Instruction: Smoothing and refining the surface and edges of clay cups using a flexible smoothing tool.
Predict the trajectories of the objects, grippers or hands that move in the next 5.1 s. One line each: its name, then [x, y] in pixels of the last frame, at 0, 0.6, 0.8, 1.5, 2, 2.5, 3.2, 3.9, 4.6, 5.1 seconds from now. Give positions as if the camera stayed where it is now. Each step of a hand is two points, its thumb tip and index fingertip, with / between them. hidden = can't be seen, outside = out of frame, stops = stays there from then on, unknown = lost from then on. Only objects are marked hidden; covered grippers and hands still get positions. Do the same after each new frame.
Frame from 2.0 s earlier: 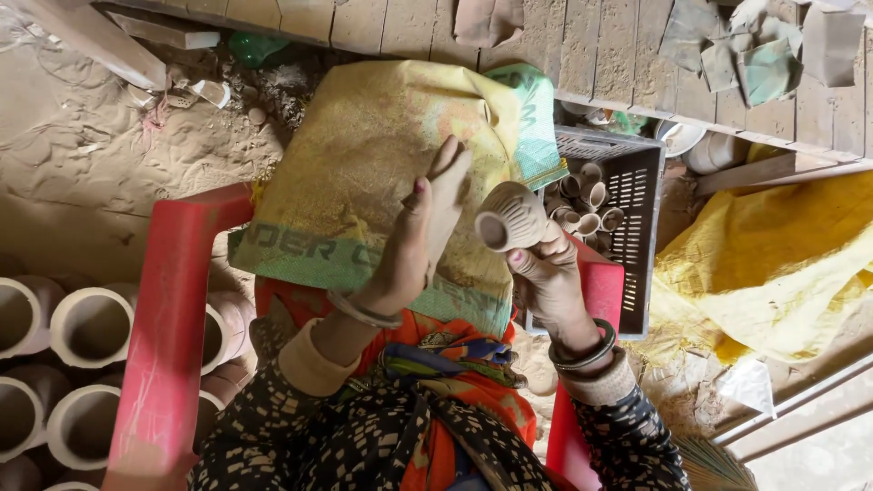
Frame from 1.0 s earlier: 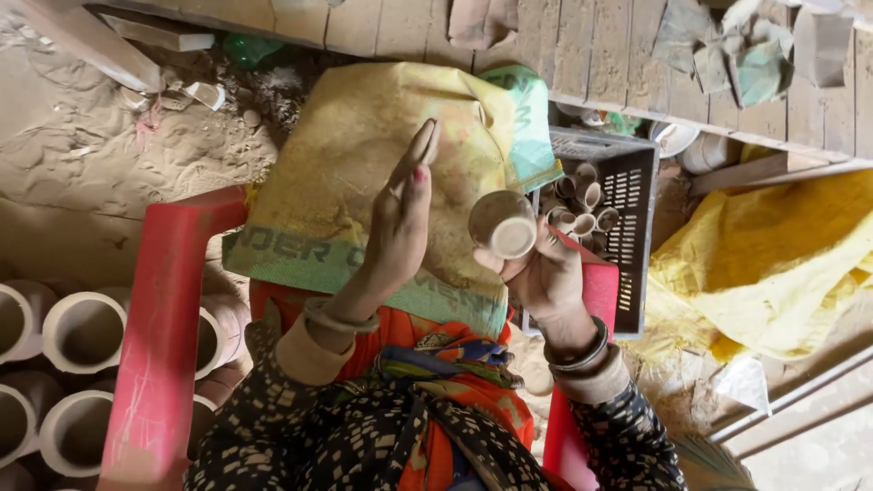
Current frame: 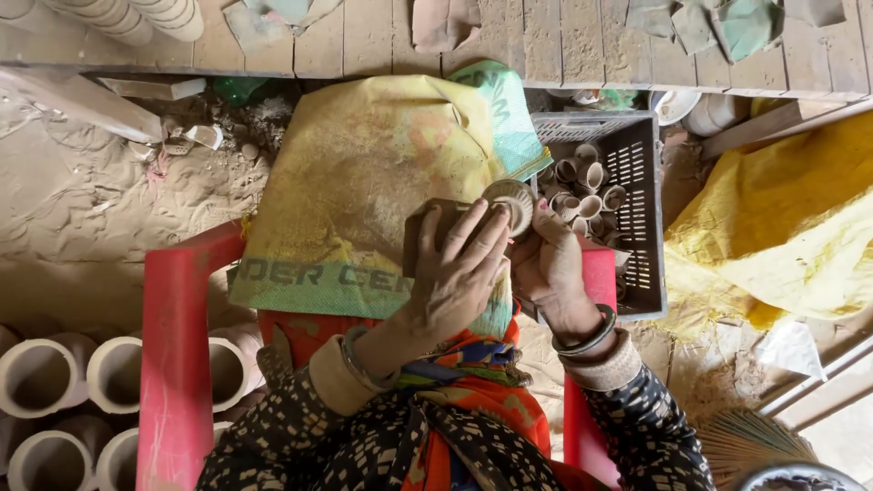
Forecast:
small ribbed clay cup: [509, 207] [491, 215] [507, 205] [483, 208] [493, 225] [483, 241] [452, 231] [481, 217] [491, 232] [460, 246]
flexible beige sanding sheet: [430, 232] [431, 197] [426, 171] [432, 191] [430, 220] [432, 226] [418, 244] [404, 229] [414, 235] [441, 236]
left hand: [507, 248]/[503, 215] [465, 201]/[465, 175] [420, 196]/[429, 168] [421, 220]/[442, 177] [478, 226]/[478, 175] [462, 225]/[473, 179] [397, 202]/[436, 166] [466, 244]/[443, 188] [473, 233]/[456, 182] [453, 214]/[448, 195]
right hand: [539, 204]/[517, 196] [528, 203]/[504, 194] [537, 201]/[513, 187] [490, 244]/[489, 221] [475, 255]/[470, 246] [459, 276]/[456, 266] [468, 260]/[465, 235] [474, 245]/[469, 229] [489, 245]/[487, 239] [478, 260]/[465, 254]

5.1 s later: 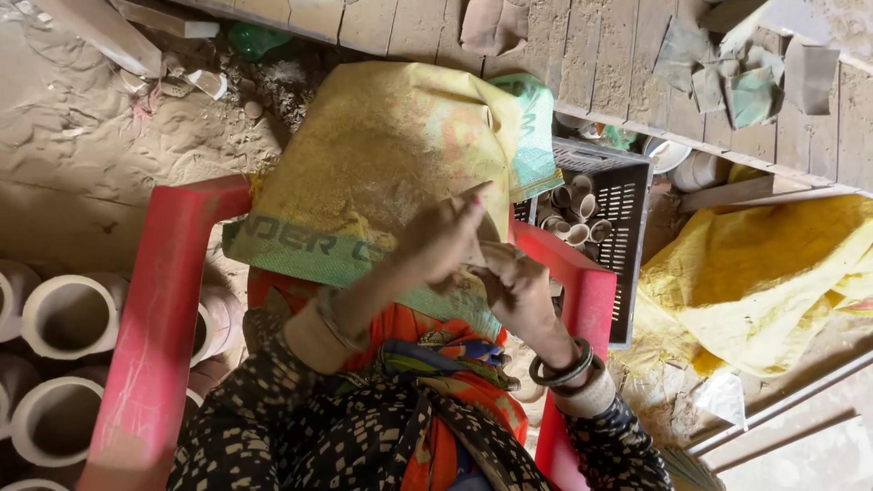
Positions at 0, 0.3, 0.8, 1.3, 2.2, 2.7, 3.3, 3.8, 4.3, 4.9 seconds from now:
small ribbed clay cup: [484, 245] [478, 228] [493, 255] hidden hidden hidden [534, 262] hidden hidden [581, 233]
flexible beige sanding sheet: [471, 232] [448, 224] [471, 227] [483, 247] [513, 251] [523, 235] [573, 230] hidden hidden [330, 140]
left hand: [490, 213]/[485, 193] [445, 179]/[493, 180] [463, 198]/[515, 193] [525, 371]/[586, 300] [586, 361]/[623, 323] [574, 309]/[592, 250] [562, 236]/[577, 207] [562, 250]/[572, 237] [558, 212]/[575, 212] [324, 74]/[354, 78]
right hand: [497, 263]/[489, 255] [496, 256]/[498, 230] [474, 278]/[506, 221] [489, 320]/[515, 273] [542, 289]/[536, 271] [531, 267]/[532, 250] [533, 268]/[536, 234] [500, 272]/[497, 258] [521, 280]/[516, 272] [572, 219]/[554, 203]

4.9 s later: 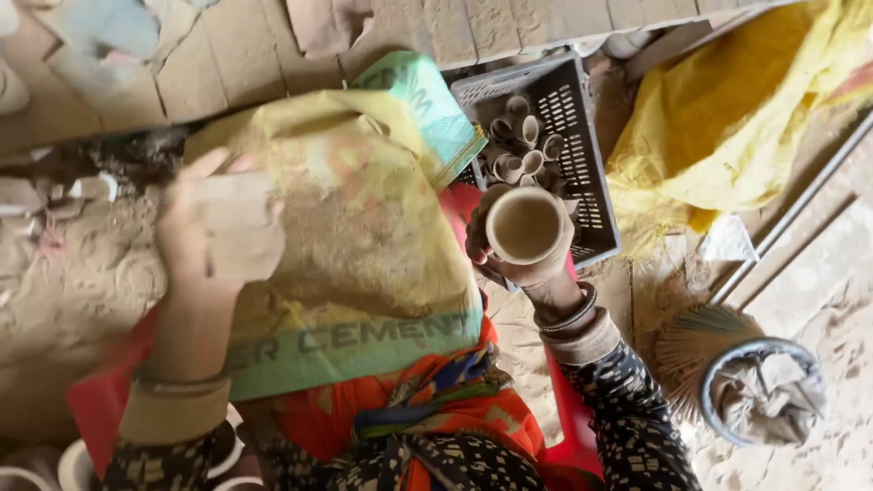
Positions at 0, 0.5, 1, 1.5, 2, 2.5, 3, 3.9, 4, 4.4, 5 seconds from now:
small ribbed clay cup: [525, 228] [376, 102] [313, 76] [287, 117] [217, 176] [242, 173] [251, 187] [280, 212] [227, 188] [260, 189] hidden
flexible beige sanding sheet: [239, 226] [197, 215] [204, 219] [223, 214] [151, 179] [116, 153] [132, 177] [222, 214] [230, 217] [174, 152] hidden
left hand: [194, 168]/[230, 149] [146, 168]/[174, 157] [162, 171]/[190, 156] [165, 185]/[206, 170] [101, 174]/[160, 143] [74, 161]/[134, 126] [195, 188]/[174, 136] [220, 178]/[227, 145] [210, 174]/[249, 152] [156, 174]/[193, 142] [208, 174]/[219, 131]
right hand: [509, 222]/[489, 201] [421, 80]/[369, 56] [322, 77]/[286, 89] [315, 69]/[269, 113] [224, 208]/[209, 196] [266, 201]/[253, 182] [261, 204]/[241, 188] [288, 213]/[272, 213] [249, 213]/[228, 206] [282, 215]/[265, 192] [285, 205]/[263, 190]

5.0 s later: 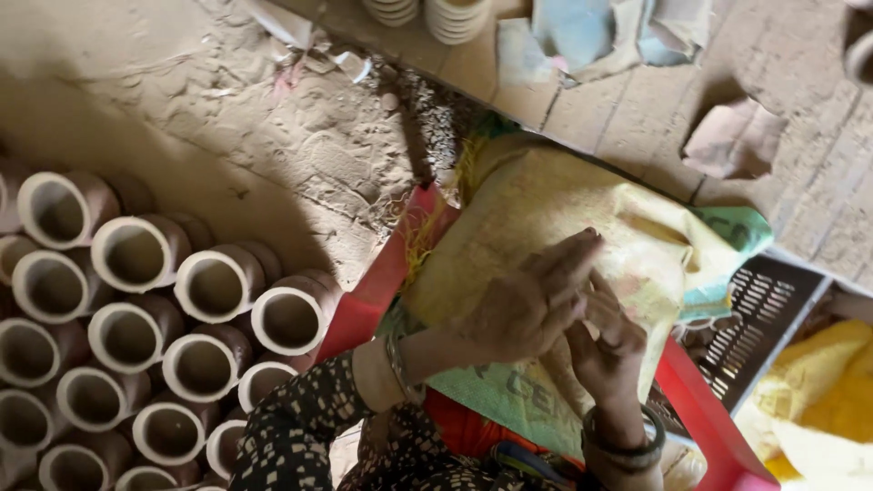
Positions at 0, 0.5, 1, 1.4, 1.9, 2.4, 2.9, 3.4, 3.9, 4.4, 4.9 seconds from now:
small ribbed clay cup: hidden hidden hidden [553, 307] [570, 301] [601, 271] [619, 205] outside outside outside outside
flexible beige sanding sheet: hidden hidden hidden [539, 279] [531, 281] [501, 241] [519, 245] [517, 239] [521, 242] [504, 229] [499, 217]
left hand: [577, 292]/[597, 244] [575, 284]/[578, 221] [556, 273]/[571, 226] [539, 256]/[570, 248] [513, 266]/[529, 287] [481, 203]/[508, 204] [477, 194]/[502, 196] [491, 205]/[510, 201] [474, 232]/[493, 219] [502, 189]/[518, 193] [504, 170]/[511, 184]
right hand: [567, 311]/[569, 296] [586, 310]/[588, 281] [567, 307]/[569, 293] [544, 332]/[552, 303] [570, 342]/[581, 332] [626, 306]/[623, 259] [646, 222]/[645, 192] outside outside [680, 277]/[729, 237] [659, 385]/[672, 362]

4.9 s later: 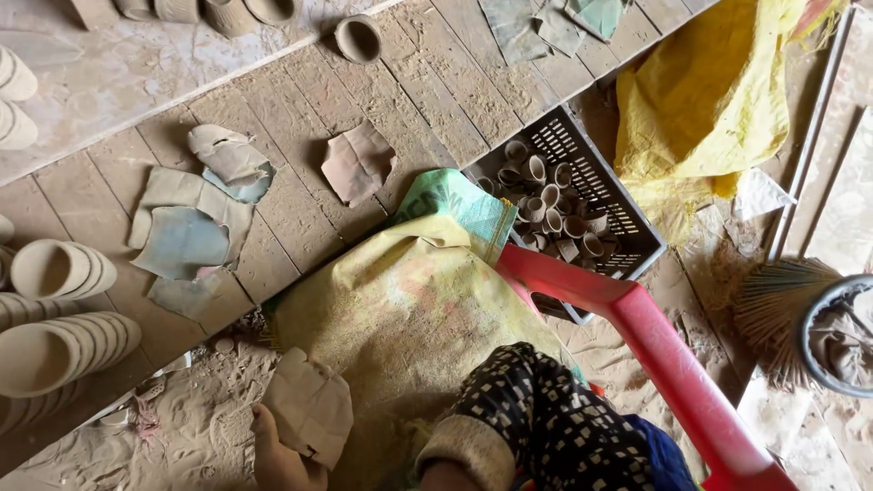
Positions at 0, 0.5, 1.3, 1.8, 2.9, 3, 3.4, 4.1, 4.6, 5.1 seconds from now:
flexible beige sanding sheet: [308, 406] [291, 416] [310, 412] [299, 408] [289, 415] [288, 408] [288, 403] [298, 417] [277, 420] [256, 420]
left hand: [253, 405]/[293, 373] [236, 409]/[282, 376] [252, 407]/[295, 378] [242, 406]/[286, 375] [234, 413]/[271, 380] [235, 405]/[273, 373] [234, 403]/[273, 371] [246, 421]/[282, 386] [225, 427]/[260, 391] [218, 427]/[251, 395]
right hand: [551, 285]/[537, 261] [536, 265]/[518, 252] [500, 266]/[496, 264] [487, 267]/[483, 266] [515, 259]/[513, 259] [516, 259]/[514, 258] [497, 259]/[496, 256] [440, 287]/[438, 282] [502, 307]/[500, 301] [548, 328]/[546, 318]

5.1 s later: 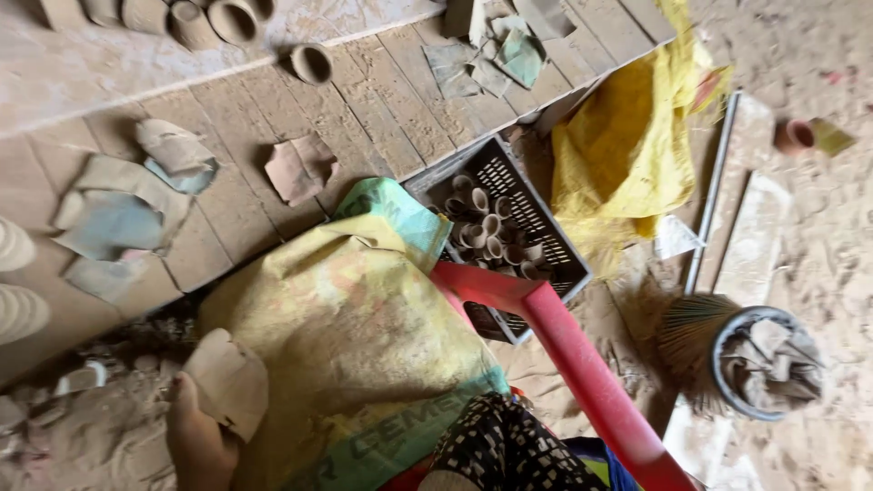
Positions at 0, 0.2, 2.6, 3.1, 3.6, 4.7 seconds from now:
flexible beige sanding sheet: [226, 382] [273, 385] hidden [281, 392] [262, 399] [246, 407]
small clay cup: hidden hidden hidden [281, 139] [336, 164] [414, 238]
left hand: [191, 382]/[223, 362] [233, 391]/[261, 364] unknown
right hand: [489, 300]/[488, 293] [427, 385]/[423, 373] [236, 120]/[218, 116] [284, 158]/[258, 148] [324, 159]/[319, 148] [443, 203]/[429, 189]

